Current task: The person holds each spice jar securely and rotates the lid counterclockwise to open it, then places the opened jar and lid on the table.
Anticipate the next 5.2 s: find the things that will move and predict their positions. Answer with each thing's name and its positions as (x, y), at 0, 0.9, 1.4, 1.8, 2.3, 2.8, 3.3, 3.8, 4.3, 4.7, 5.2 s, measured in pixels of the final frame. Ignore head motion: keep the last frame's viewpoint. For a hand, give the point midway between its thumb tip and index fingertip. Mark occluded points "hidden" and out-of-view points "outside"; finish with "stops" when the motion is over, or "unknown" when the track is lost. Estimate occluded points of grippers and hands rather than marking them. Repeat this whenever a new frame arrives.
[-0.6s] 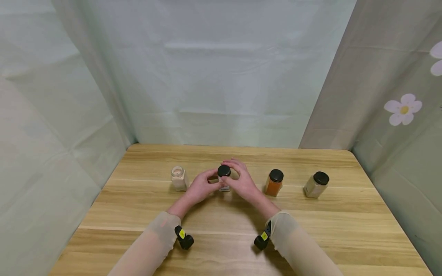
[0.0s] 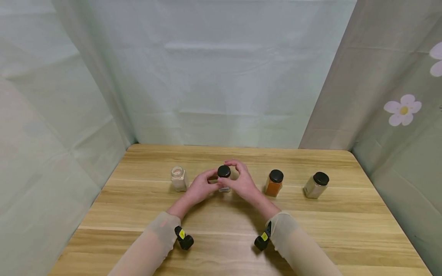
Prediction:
black lid of white spice jar: (224, 171) (224, 170) (224, 171) (224, 170) (224, 170) (224, 168) (226, 167) (230, 168) (235, 170) (233, 179) (230, 195)
right hand: (214, 172) (215, 172) (215, 172) (215, 171) (215, 171) (215, 169) (217, 167) (220, 169) (225, 172) (223, 181) (221, 194)

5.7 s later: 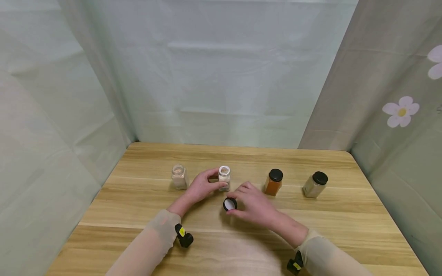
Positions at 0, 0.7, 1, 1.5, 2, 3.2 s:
black lid of white spice jar: (230, 205) (224, 210) stops
left hand: (219, 178) (219, 177) (218, 177) (219, 177) (218, 177) (212, 164)
right hand: (219, 207) (213, 213) (212, 213) (211, 213) (215, 208) (250, 185)

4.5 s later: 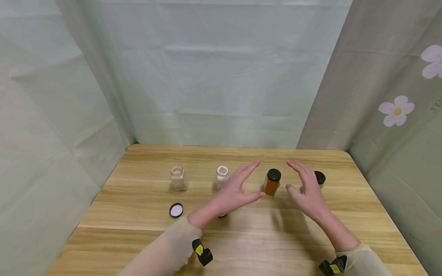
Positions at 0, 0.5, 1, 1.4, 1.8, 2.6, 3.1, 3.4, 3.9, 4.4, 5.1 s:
left hand: (255, 177) (260, 177) (264, 178) (266, 179) (267, 179) stops
right hand: (281, 173) (275, 171) (269, 172) (265, 173) stops

